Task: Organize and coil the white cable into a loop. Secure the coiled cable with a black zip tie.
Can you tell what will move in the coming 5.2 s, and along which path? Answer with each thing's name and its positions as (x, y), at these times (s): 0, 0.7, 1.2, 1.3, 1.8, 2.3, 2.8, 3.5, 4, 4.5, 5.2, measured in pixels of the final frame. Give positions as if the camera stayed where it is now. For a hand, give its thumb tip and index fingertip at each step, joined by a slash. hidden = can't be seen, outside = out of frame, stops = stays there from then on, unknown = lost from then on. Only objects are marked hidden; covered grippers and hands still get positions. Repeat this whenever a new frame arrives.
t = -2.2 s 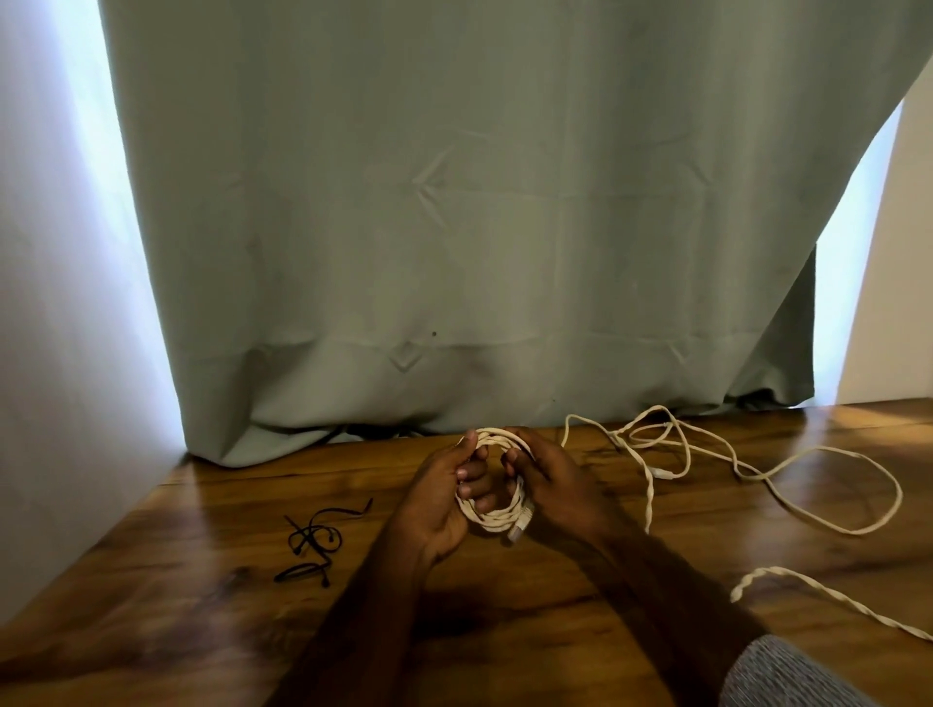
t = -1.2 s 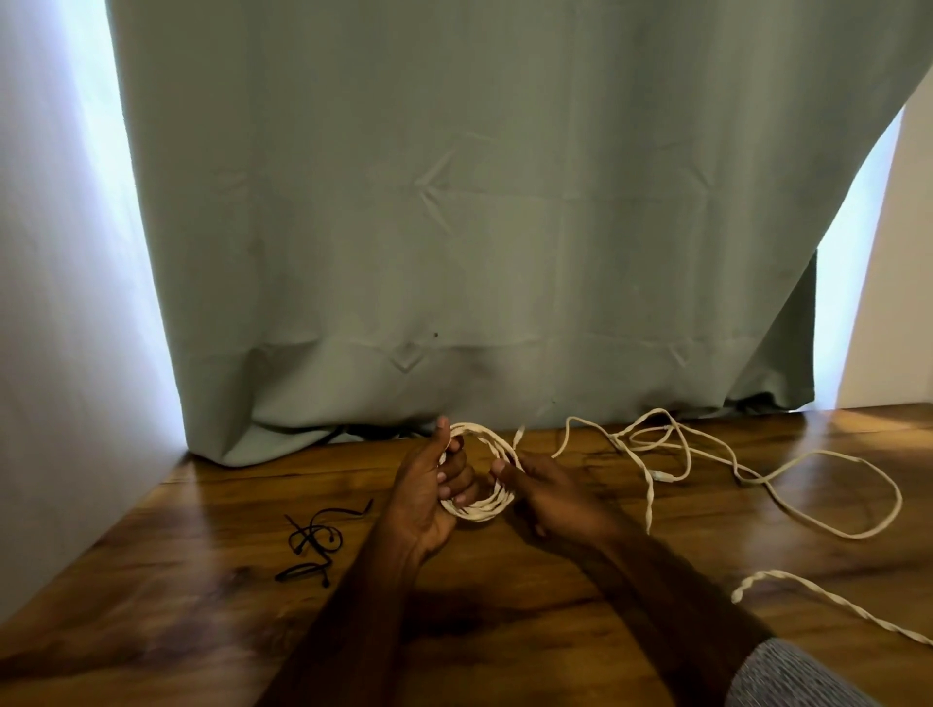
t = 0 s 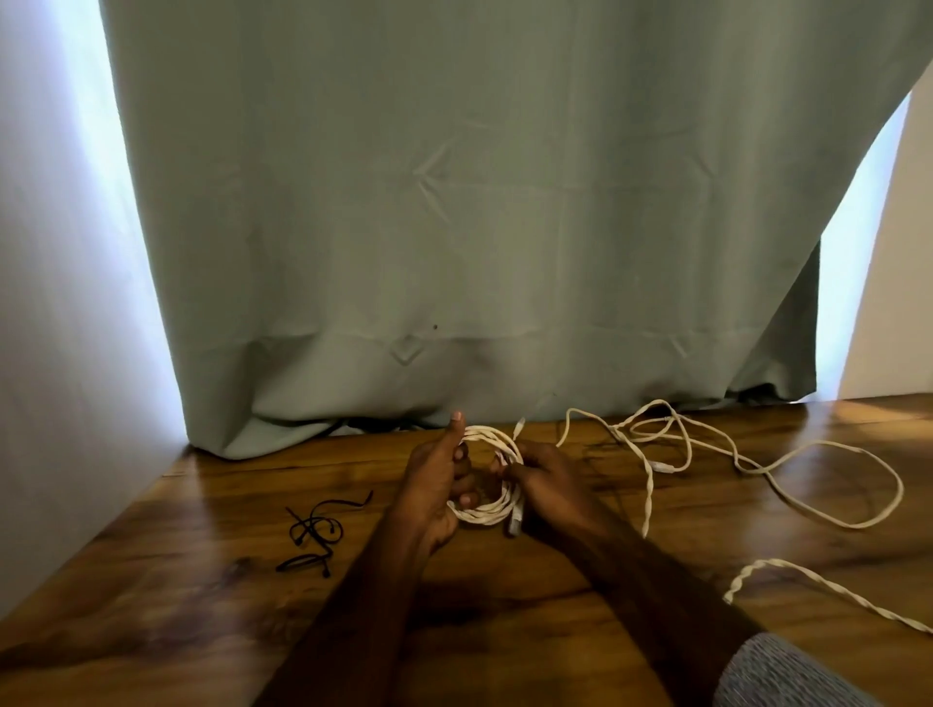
coiled white cable: (484, 475) (345, 507) (244, 499) (246, 502) (269, 480) (399, 447) (411, 478) (397, 474) (424, 484) (413, 488) (429, 492)
black zip tie: (322, 515) (322, 515) (322, 515) (321, 512) (376, 456) (479, 431) (455, 446) (407, 479) hidden hidden (429, 490)
left hand: (463, 413)/(465, 455) (316, 449)/(310, 482) (206, 451)/(220, 477) (208, 460)/(215, 485) (226, 438)/(227, 469) (360, 408)/(379, 430) (379, 431)/(398, 458) (363, 436)/(382, 449) (401, 417)/(423, 452) (392, 437)/(404, 448) (414, 436)/(431, 450)
right hand: (499, 463)/(484, 463) (384, 447)/(370, 475) (341, 498)/(331, 480) (337, 489)/(330, 485) (385, 450)/(378, 452) (470, 442)/(502, 408) (455, 442)/(457, 432) (431, 478)/(428, 470) (430, 475)/(450, 481) (425, 458)/(412, 443) (443, 424)/(439, 434)

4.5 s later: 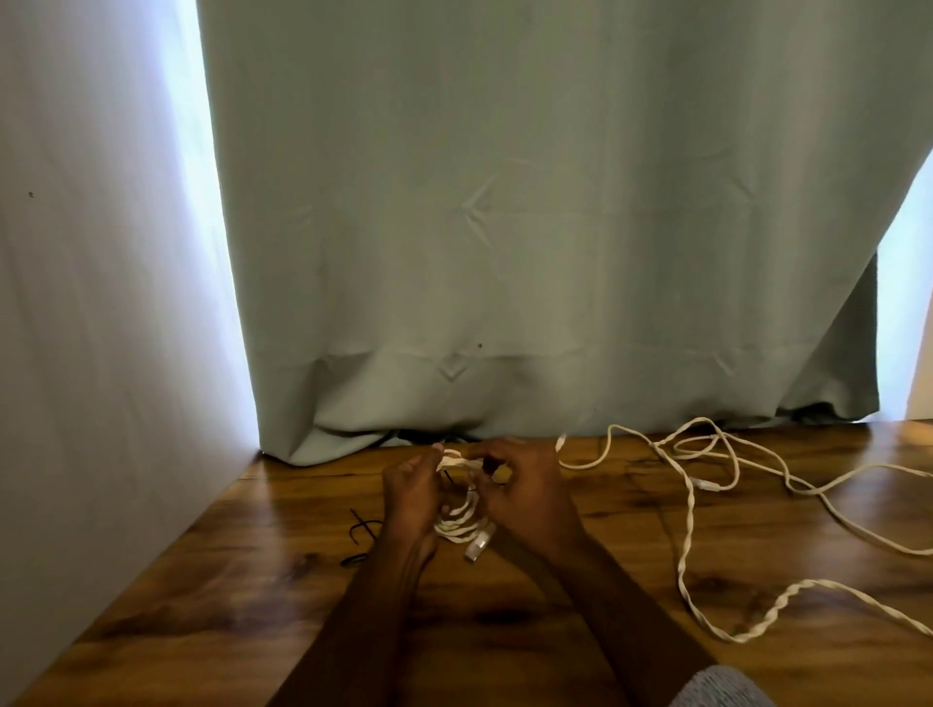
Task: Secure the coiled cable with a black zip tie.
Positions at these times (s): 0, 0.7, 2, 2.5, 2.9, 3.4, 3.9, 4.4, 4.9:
coiled white cable: (461, 499) (476, 502) (486, 518) (493, 522) (483, 512) (472, 499) (468, 502) (493, 510) (492, 501)
black zip tie: hidden (476, 500) (507, 427) (500, 449) (484, 464) (467, 481) hidden hidden hidden
left hand: (441, 449)/(453, 460) (462, 449)/(478, 462) (482, 464)/(488, 491) (492, 464)/(505, 486) (475, 464)/(477, 479) (451, 462)/(460, 470) (465, 455)/(476, 464) (477, 451)/(494, 462) (476, 448)/(485, 459)
right hand: (473, 470)/(461, 455) (490, 438)/(486, 448) (522, 413)/(531, 400) (489, 450)/(486, 463) (471, 456)/(481, 463) (477, 492)/(481, 468) (471, 479)/(465, 462) (472, 471)/(480, 458) (490, 454)/(486, 453)

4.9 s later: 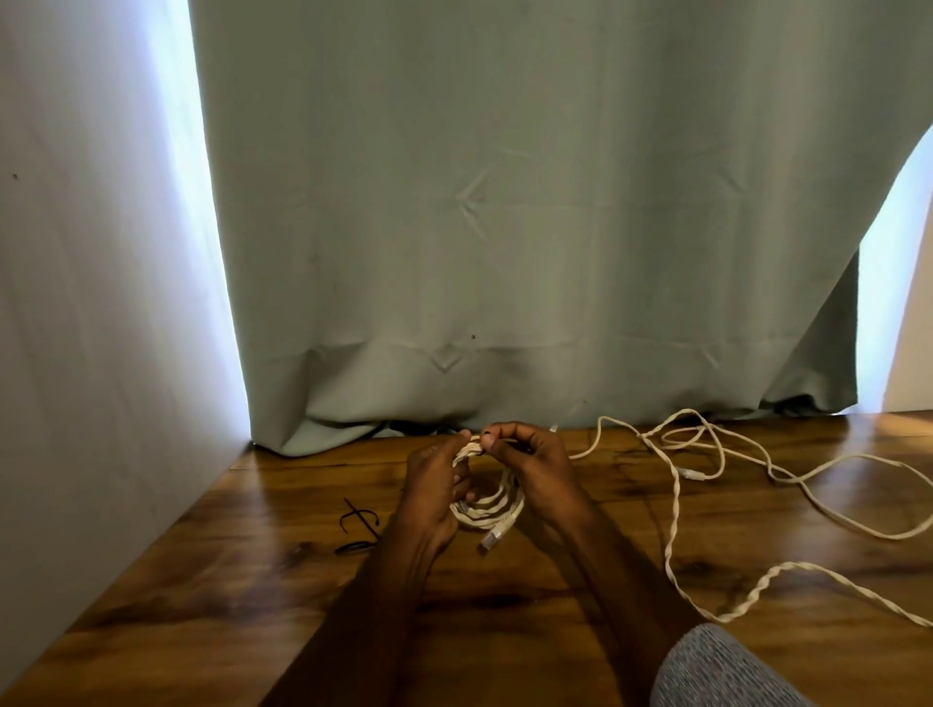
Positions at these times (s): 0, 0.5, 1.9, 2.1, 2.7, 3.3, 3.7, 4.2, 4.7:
coiled white cable: (485, 488) (494, 499) (513, 508) (514, 518) (507, 527) (495, 514) (497, 511) stops
black zip tie: hidden hidden (536, 439) (544, 445) (524, 455) (494, 470) (492, 466) stops
left hand: (470, 436)/(479, 447) (494, 444)/(502, 457) (513, 460)/(518, 461) (517, 465)/(524, 470) (511, 467)/(521, 480) (489, 458)/(501, 470) (490, 453)/(501, 464) stops
right hand: (484, 442)/(480, 441) (487, 449)/(484, 433) (532, 432)/(576, 410) (544, 430)/(597, 398) (507, 443)/(517, 435) (493, 443)/(502, 437) (502, 445)/(512, 453) stops

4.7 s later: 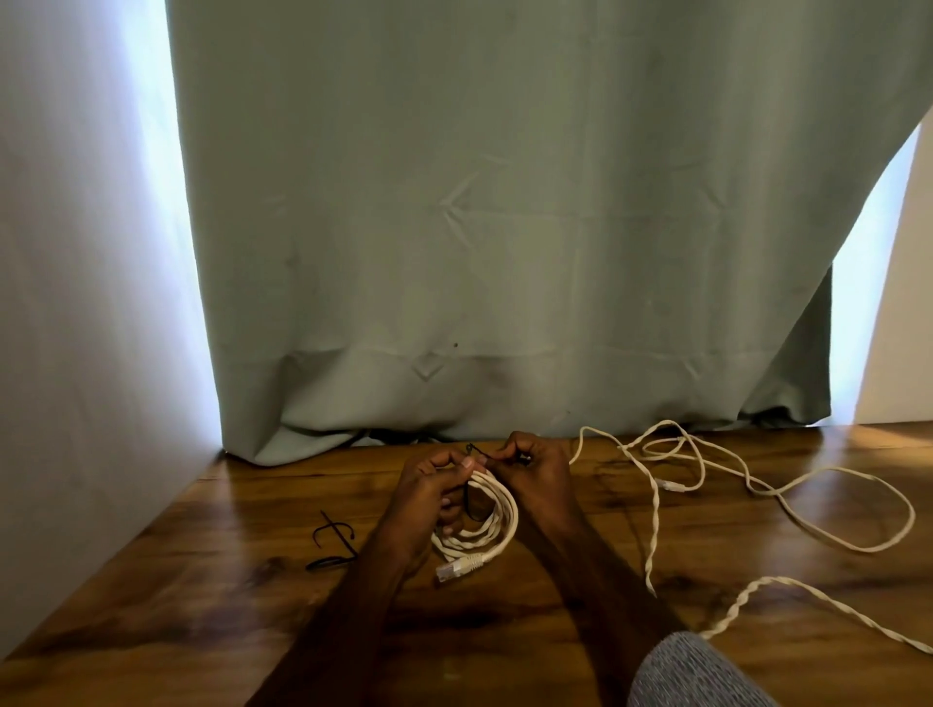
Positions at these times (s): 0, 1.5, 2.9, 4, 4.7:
black zip tie: (469, 475) (467, 475) (463, 430) (463, 507) (461, 480)
left hand: (470, 463)/(482, 472) (471, 460)/(474, 474) (454, 453)/(470, 452) (453, 456)/(453, 469) (462, 455)/(461, 470)
right hand: (478, 458)/(490, 467) (486, 453)/(497, 461) (453, 414)/(470, 418) (462, 473)/(471, 478) (467, 485)/(467, 487)

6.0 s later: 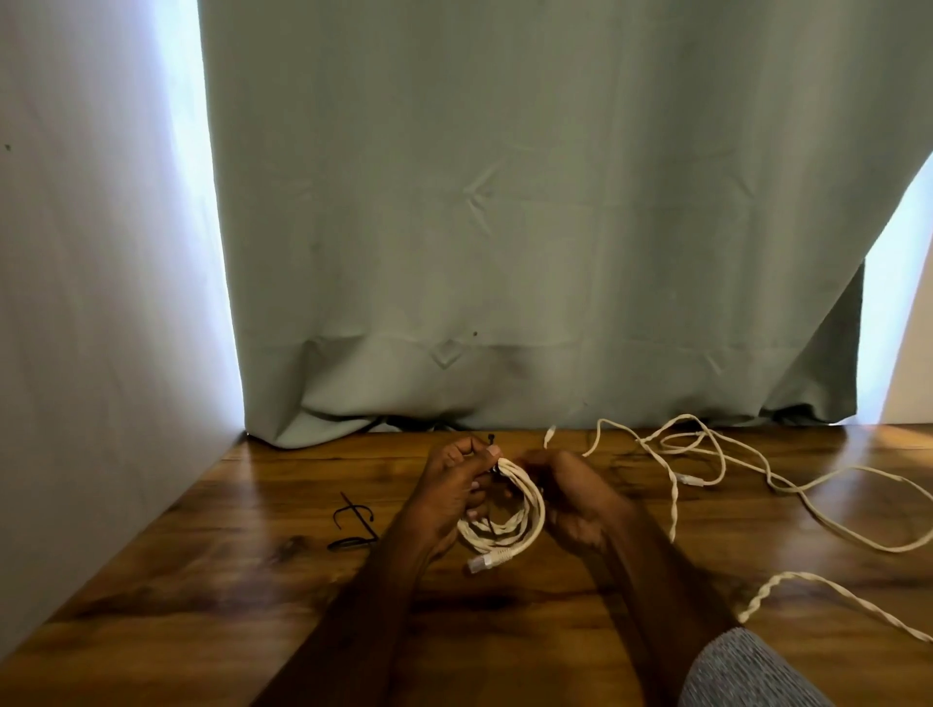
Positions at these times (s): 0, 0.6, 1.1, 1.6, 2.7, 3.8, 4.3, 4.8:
coiled white cable: (501, 510) (519, 520) (514, 509) (516, 515) (497, 500) (505, 509) (510, 512) (524, 522)
black zip tie: (493, 474) (518, 457) (511, 439) (499, 452) (493, 490) (496, 460) (512, 447) (520, 449)
left hand: (499, 448)/(495, 464) (520, 457)/(517, 474) (498, 454)/(498, 463) (489, 462)/(502, 467) (482, 438)/(488, 458) (498, 446)/(499, 466) (510, 446)/(517, 461) (523, 455)/(532, 473)
right hand: (513, 463)/(493, 478) (526, 468)/(519, 469) (522, 412)/(517, 424) (500, 425)/(498, 430) (484, 480)/(486, 468) (512, 454)/(493, 459) (508, 454)/(503, 450) (523, 451)/(519, 446)

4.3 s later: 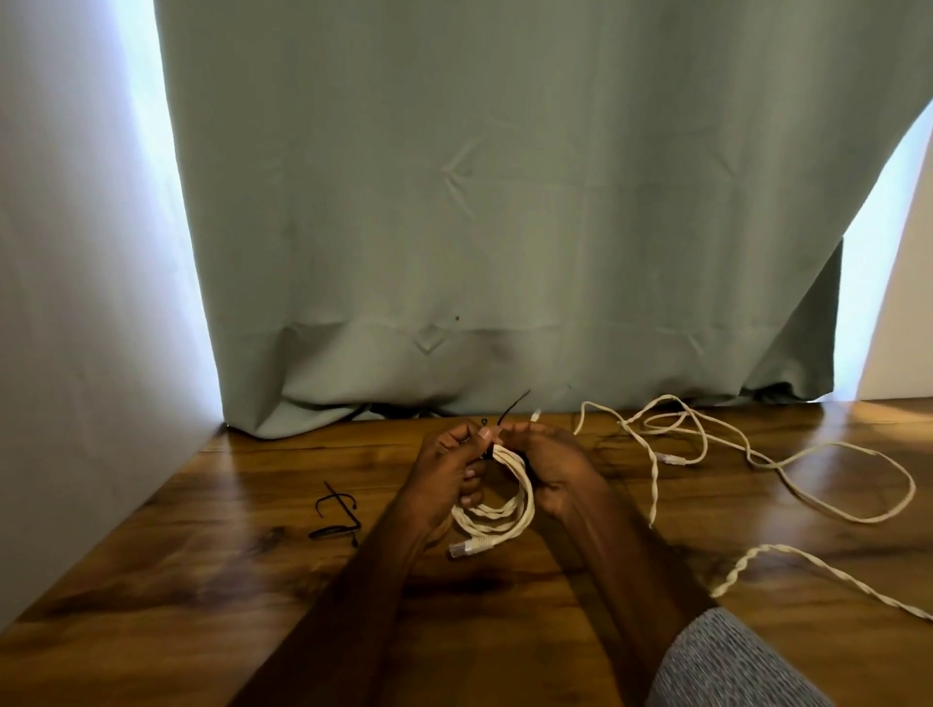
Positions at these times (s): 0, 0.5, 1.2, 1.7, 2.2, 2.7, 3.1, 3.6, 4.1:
black zip tie: (494, 431) (503, 433) (498, 442) (491, 445) (492, 444) (494, 443) (493, 444) (491, 451) (498, 416)
left hand: (491, 429)/(499, 445) (505, 439)/(514, 456) (496, 429)/(508, 447) (490, 430)/(501, 449) (490, 427)/(501, 448) (491, 430)/(503, 449) (490, 431)/(500, 450) (487, 430)/(494, 448) (498, 430)/(491, 406)
right hand: (490, 438)/(485, 435) (506, 435)/(502, 430) (502, 423)/(497, 417) (495, 426)/(488, 418) (500, 423)/(496, 417) (500, 424)/(494, 418) (495, 425)/(488, 416) (489, 421)/(481, 417) (520, 376)/(512, 385)

